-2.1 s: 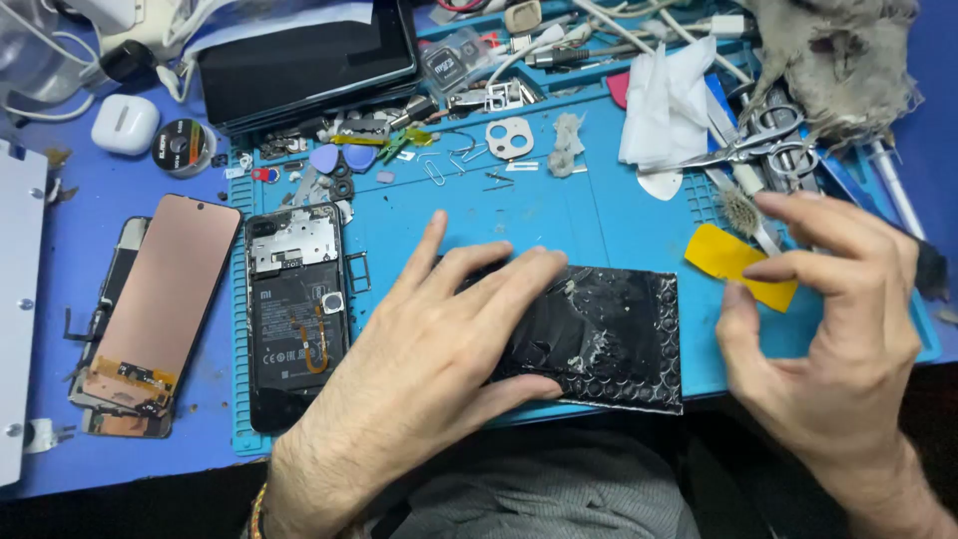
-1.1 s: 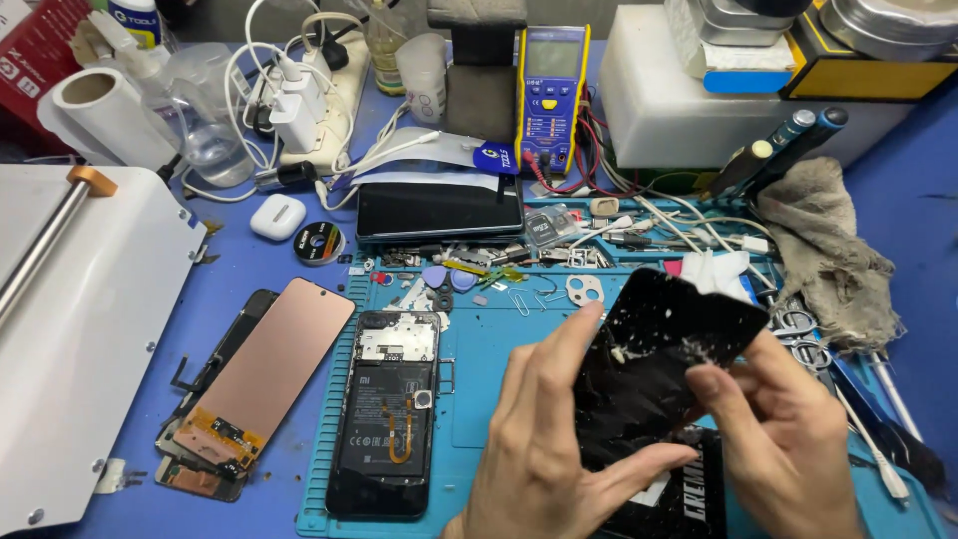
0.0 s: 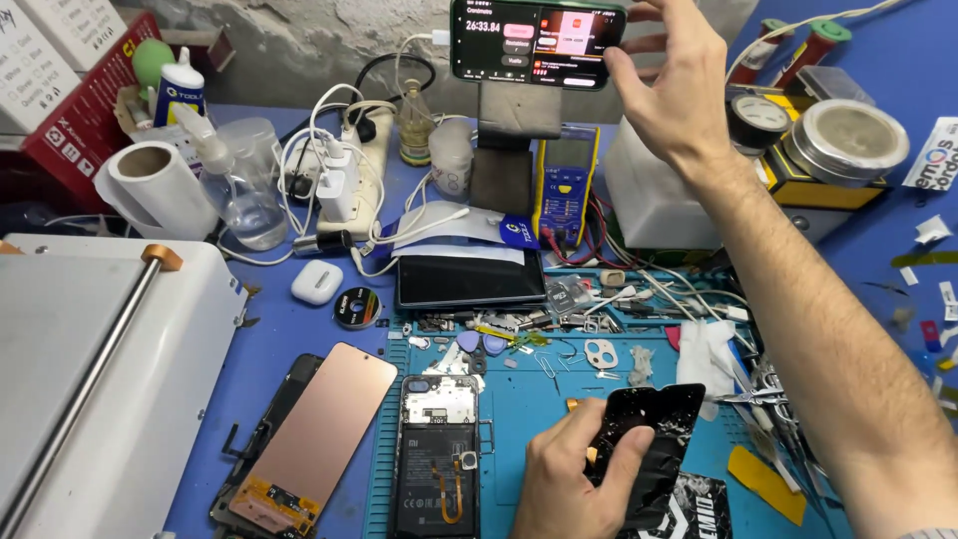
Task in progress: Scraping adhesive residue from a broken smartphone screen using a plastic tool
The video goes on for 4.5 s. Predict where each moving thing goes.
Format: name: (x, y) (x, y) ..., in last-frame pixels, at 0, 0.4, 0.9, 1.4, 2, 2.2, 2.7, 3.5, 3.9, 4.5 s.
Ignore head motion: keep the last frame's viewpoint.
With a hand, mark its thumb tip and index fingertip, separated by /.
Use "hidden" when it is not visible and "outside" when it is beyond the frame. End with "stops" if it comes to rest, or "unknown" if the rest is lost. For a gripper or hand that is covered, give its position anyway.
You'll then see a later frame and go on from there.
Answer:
cracked black smartphone screen: (647, 457) (644, 451) (637, 438) (651, 454) (661, 427) (655, 439) (655, 444) (661, 447) (663, 446) (658, 453)
left hand: (643, 427)/(618, 437) (640, 424)/(606, 444) (631, 426)/(619, 431) (612, 400)/(596, 449) (640, 413)/(657, 403) (622, 404)/(647, 415) (627, 411)/(643, 423) (644, 424)/(659, 426) (631, 417)/(639, 451) (628, 415)/(631, 464)
right hand: (615, 49)/(631, 2) (603, 42)/(615, 21) (693, 414)/(671, 393) (681, 424)/(668, 398) (673, 387)/(641, 385) (669, 409)/(642, 356) (668, 410)/(640, 376) (664, 408)/(647, 401) (690, 404)/(642, 376) (665, 400)/(632, 383)

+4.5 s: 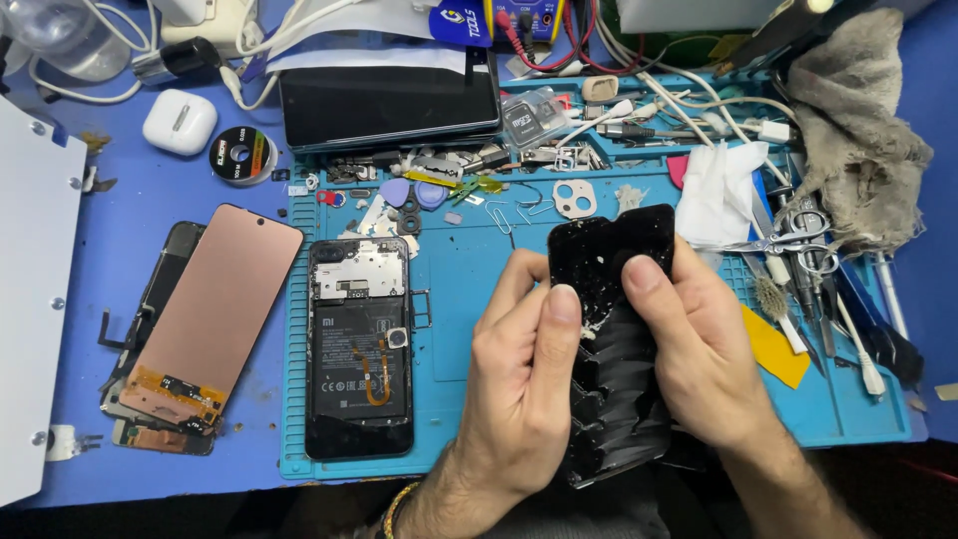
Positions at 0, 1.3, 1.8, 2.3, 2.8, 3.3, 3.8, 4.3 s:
cracked black smartphone screen: (614, 344) (608, 347) (601, 347) (586, 351) (571, 328) (584, 333) (598, 314) (603, 309)
yellow plastic scraper card: (774, 346) (774, 346) (774, 346) (774, 346) (774, 346) (751, 336) (916, 389) (684, 290)
left hand: (563, 299)/(569, 363) (554, 284)/(577, 340) (548, 286)/(573, 346) (528, 264)/(564, 306) (472, 275)/(476, 248) (559, 281)/(587, 258) (596, 287)/(593, 261) (602, 308)/(607, 272)
right hand: (637, 267)/(597, 242) (632, 278)/(600, 236) (623, 270)/(594, 235) (704, 270)/(601, 239) (769, 356)/(805, 282) (737, 343)/(779, 322) (910, 367)/(892, 359) (694, 286)/(726, 277)

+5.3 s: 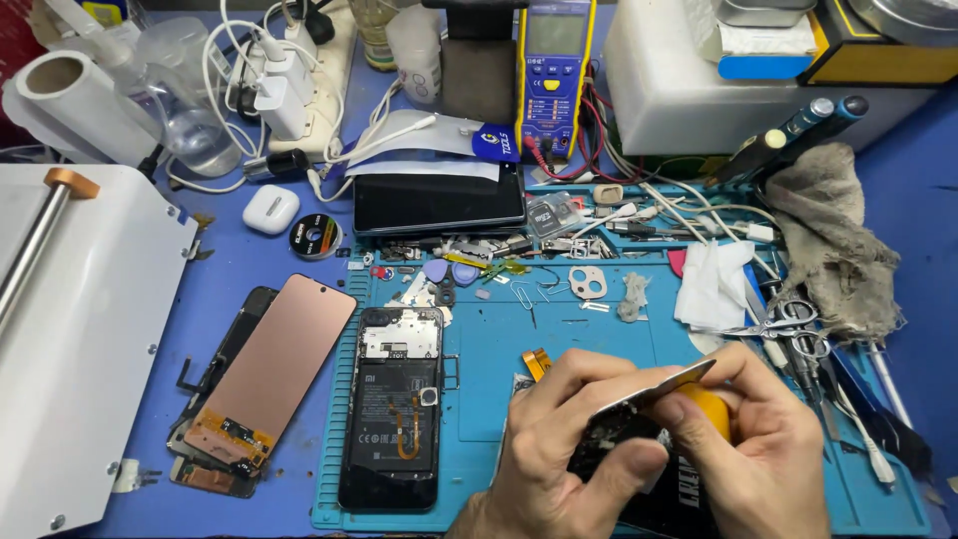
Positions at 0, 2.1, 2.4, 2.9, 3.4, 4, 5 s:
cracked black smartphone screen: (629, 412) (554, 428) (561, 442) (597, 420) (677, 427) (697, 430) (765, 418)
yellow plastic scraper card: (704, 409) hidden (754, 371) (730, 439) (736, 404) hidden hidden
left hand: (656, 451)/(670, 370) (535, 348)/(552, 337) (558, 356)/(557, 344) (567, 341)/(559, 288) (659, 381)/(620, 386) (634, 379)/(654, 345) (569, 359)/(592, 341)

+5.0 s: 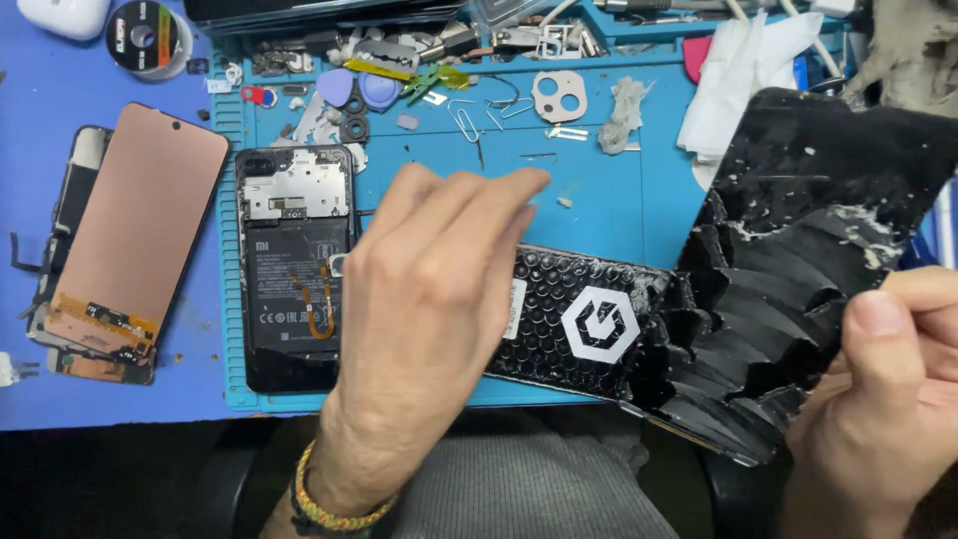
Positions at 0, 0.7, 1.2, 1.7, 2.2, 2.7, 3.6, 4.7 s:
cracked black smartphone screen: (778, 281) (679, 299) (661, 293) (645, 300) (625, 288) (569, 269) (575, 272) (630, 301)
left hand: (509, 216)/(544, 186) (653, 322)/(624, 324) (641, 299)/(619, 322) (627, 297)/(598, 328) (598, 284)/(600, 229) (543, 265)/(545, 208) (539, 267)/(537, 189) (603, 310)/(595, 226)
right hand: (869, 304)/(864, 329) (707, 234)/(733, 282) (680, 226)/(720, 281) (690, 220)/(689, 266) (730, 223)/(699, 254) (695, 205)/(668, 195) (657, 258)/(652, 232) (675, 241)/(672, 274)

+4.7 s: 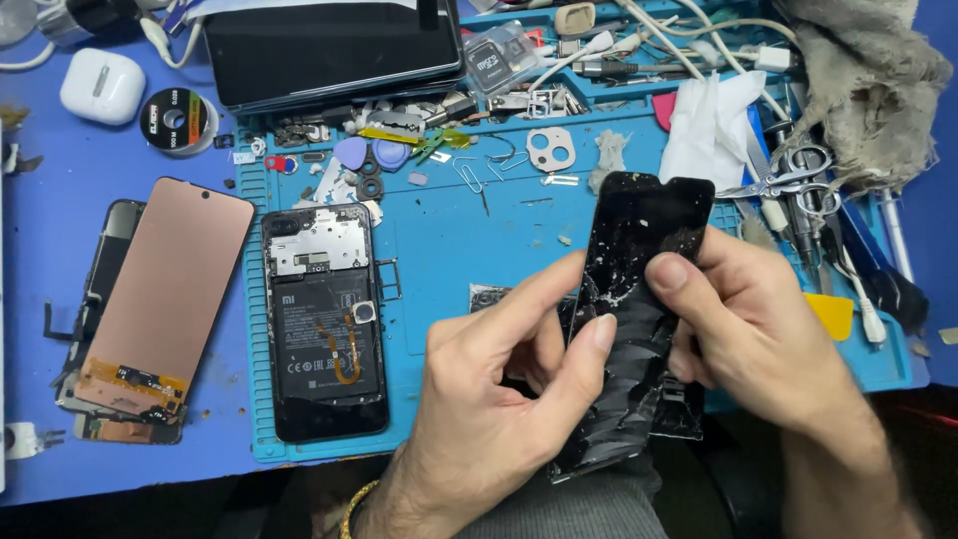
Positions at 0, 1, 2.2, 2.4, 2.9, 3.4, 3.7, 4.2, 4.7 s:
cracked black smartphone screen: (629, 322) (648, 322) (638, 324) (635, 324) (631, 325) (612, 334) (586, 326) (546, 297) (580, 307)
left hand: (608, 331)/(594, 260) (616, 333)/(617, 322) (606, 325)/(603, 332) (606, 325)/(608, 319) (596, 324)/(600, 254) (587, 318)/(587, 250) (559, 305)/(559, 230) (510, 281)/(490, 198) (546, 288)/(537, 204)
right hand: (660, 267)/(662, 296) (685, 245)/(657, 262) (760, 248)/(634, 251) (684, 252)/(669, 293) (767, 251)/(643, 256) (680, 290)/(700, 360) (706, 316)/(686, 349) (644, 277)/(627, 276) (723, 294)/(689, 301)

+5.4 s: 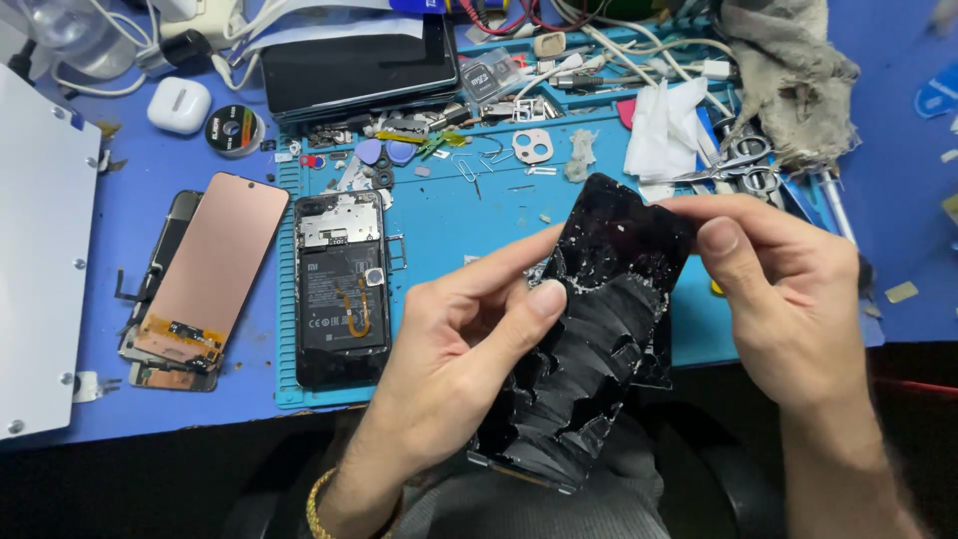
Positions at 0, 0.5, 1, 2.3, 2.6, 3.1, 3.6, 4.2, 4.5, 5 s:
cracked black smartphone screen: (584, 332) (618, 367) (456, 274) (486, 303) (559, 299) (581, 298) stops
yellow plastic scraper card: (716, 284) (716, 284) (716, 284) (764, 296) (730, 304) (653, 405) (664, 367) (633, 373) (681, 388) (777, 304)
left hand: (555, 294)/(573, 226) (275, 368)/(452, 237) (392, 285)/(507, 194) (492, 308)/(398, 241) (531, 358)/(469, 262) (619, 389)/(621, 375) (632, 356)/(621, 373) (598, 362)/(609, 378) (592, 355)/(608, 355) (570, 357)/(566, 253)
right hand: (705, 221)/(669, 209) (756, 369)/(732, 339) (588, 375)/(606, 395) (786, 281)/(758, 274) (759, 293)/(746, 290) (700, 365)/(676, 348) (742, 429)/(697, 372) (686, 441)/(662, 379) (710, 402)/(697, 366) (773, 356)/(771, 312)

